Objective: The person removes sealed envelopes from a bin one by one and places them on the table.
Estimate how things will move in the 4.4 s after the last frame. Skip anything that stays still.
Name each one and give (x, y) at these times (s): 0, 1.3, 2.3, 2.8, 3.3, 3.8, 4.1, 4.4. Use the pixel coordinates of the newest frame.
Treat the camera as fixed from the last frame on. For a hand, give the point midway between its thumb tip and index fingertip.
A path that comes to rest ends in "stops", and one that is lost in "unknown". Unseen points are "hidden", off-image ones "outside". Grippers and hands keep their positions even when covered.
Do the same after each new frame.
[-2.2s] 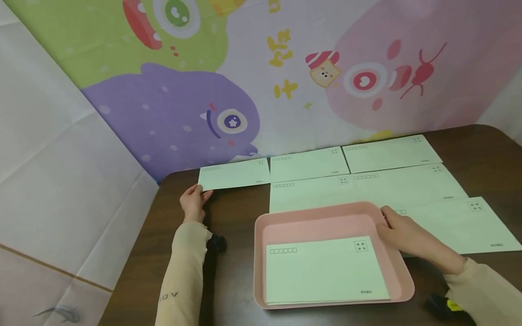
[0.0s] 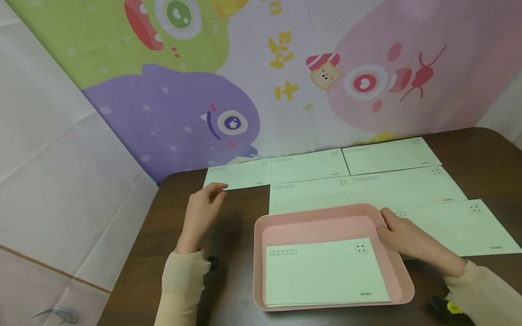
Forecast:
pale green envelope: (325, 272) (325, 272) (324, 270) (322, 268) (317, 254) (306, 246) (309, 246) (309, 230)
left hand: (227, 188) (281, 258) (279, 256) (276, 251) (274, 241) (262, 246) (260, 242) (260, 220)

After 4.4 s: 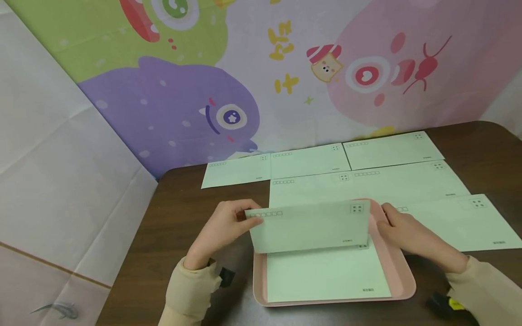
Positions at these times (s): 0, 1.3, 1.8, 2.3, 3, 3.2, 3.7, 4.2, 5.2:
pale green envelope: (309, 226) (245, 189) (227, 187) (225, 193) (230, 200) stops
left hand: (260, 216) (200, 175) (190, 178) (193, 181) (198, 189) (197, 189) (205, 189) (213, 197) (213, 197)

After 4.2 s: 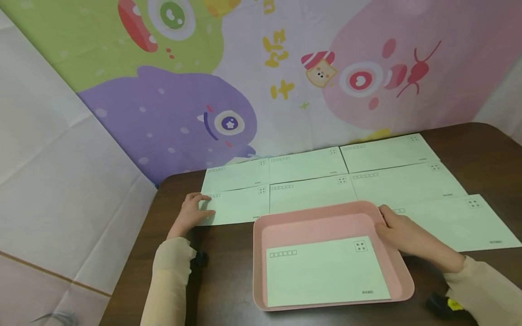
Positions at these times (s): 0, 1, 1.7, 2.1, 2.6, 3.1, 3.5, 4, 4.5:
left hand: (212, 202) (212, 202) (221, 200) (255, 218) (273, 249) (277, 255) (278, 254) (280, 253) (280, 249)

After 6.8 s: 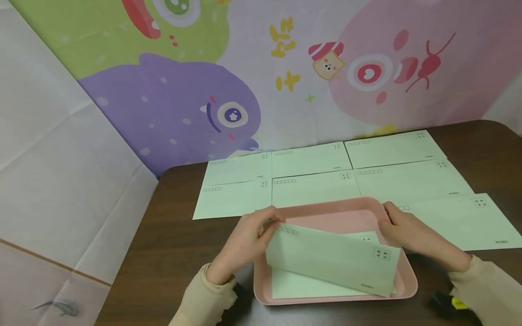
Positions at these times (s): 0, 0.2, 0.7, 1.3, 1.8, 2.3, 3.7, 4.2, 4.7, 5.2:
pale green envelope: (330, 259) (329, 255) (309, 234) (268, 204) (242, 198) (221, 204) (209, 231) (214, 236) stops
left hand: (279, 221) (275, 217) (254, 203) (214, 187) (191, 184) (175, 188) (182, 206) (195, 210) (199, 218) (201, 219)

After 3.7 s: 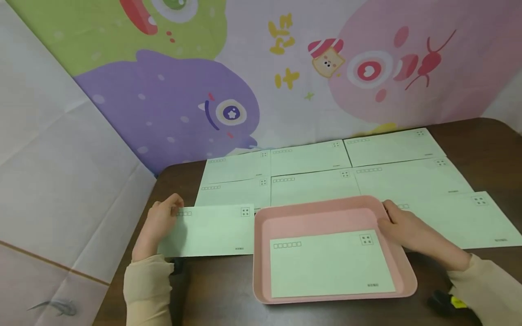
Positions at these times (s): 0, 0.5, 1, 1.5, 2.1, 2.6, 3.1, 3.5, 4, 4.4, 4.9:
left hand: (180, 205) (194, 208) (198, 217) (199, 218) (208, 205) (248, 216) (280, 248) (284, 250) (285, 246) (282, 237) (280, 234)

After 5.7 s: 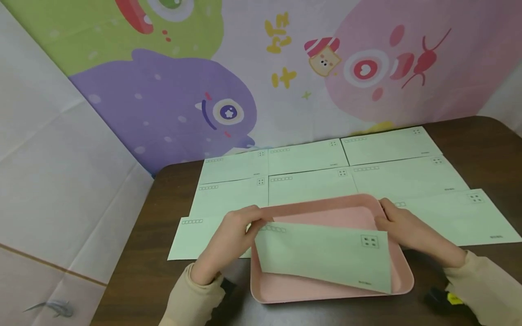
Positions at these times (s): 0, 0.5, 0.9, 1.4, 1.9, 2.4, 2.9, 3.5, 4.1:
pale green envelope: (323, 256) (283, 237) (256, 235) (233, 247) (194, 264) (187, 265) (196, 278) (203, 287) (205, 288)
left hand: (268, 220) (230, 201) (212, 197) (195, 204) (164, 220) (160, 229) (174, 239) (185, 251) (182, 255)

